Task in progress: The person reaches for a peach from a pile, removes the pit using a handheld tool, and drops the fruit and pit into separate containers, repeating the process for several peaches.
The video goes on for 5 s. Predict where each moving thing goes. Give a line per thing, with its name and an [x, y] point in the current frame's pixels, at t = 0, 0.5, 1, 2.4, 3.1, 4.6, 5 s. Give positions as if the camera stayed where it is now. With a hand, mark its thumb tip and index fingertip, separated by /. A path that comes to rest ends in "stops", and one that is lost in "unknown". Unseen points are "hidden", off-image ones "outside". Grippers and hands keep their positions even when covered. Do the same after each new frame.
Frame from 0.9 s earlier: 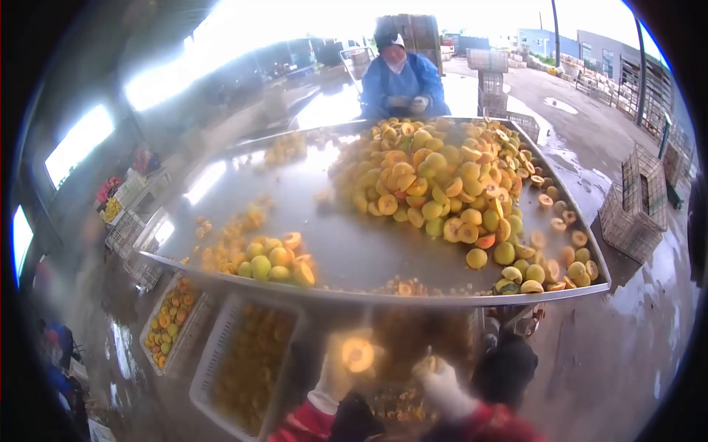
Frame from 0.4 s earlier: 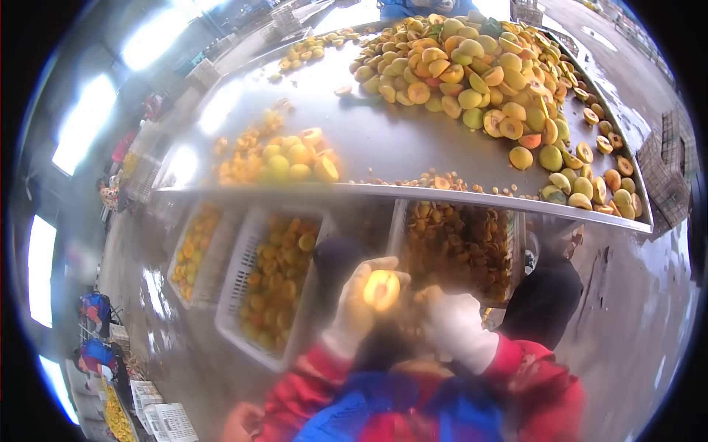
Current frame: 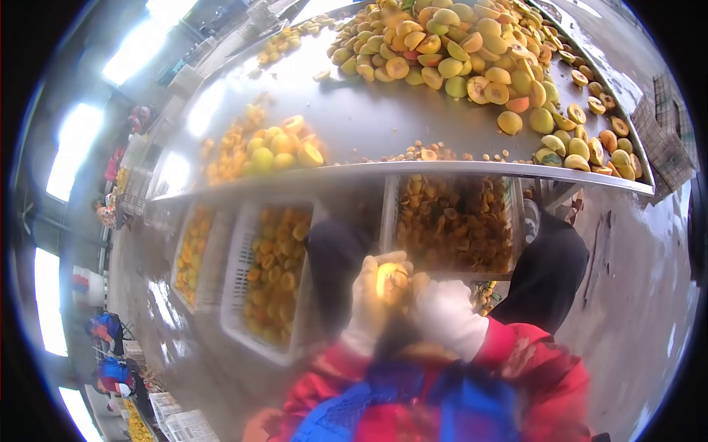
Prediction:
yellow peach half: [391, 281] [397, 281] [405, 286] [426, 267] [425, 260] [368, 243] [326, 258]
small metal pitting tool: [409, 283] [412, 285] [417, 288] [430, 283] [432, 273] [445, 239] [368, 249]
left hand: [364, 258]/[400, 258] [370, 257]/[403, 257] [392, 258]/[412, 265] [424, 255]/[430, 247] [427, 244]/[435, 241] [339, 222]/[376, 216] [308, 249]/[323, 231]
right hand: [413, 296]/[421, 290] [419, 296]/[423, 291] [424, 299]/[426, 293] [429, 299]/[430, 304] [428, 301]/[432, 308] [435, 262]/[442, 263] [361, 276]/[373, 270]

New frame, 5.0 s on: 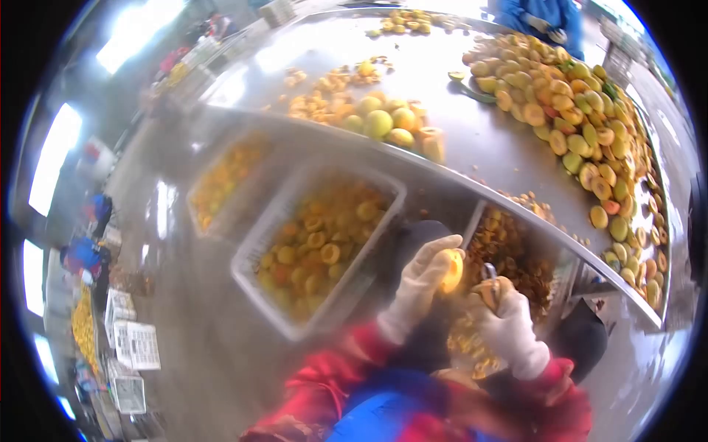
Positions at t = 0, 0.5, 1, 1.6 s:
small metal pitting tool: [491, 280] [518, 323] [542, 305] [612, 289]
left hand: [442, 256]/[452, 240] [297, 296]/[279, 281] [305, 296]/[293, 287] [328, 310]/[323, 295]
right hand: [475, 303]/[485, 300] [506, 331]/[509, 329] [532, 317]/[541, 315] [414, 419]/[416, 410]

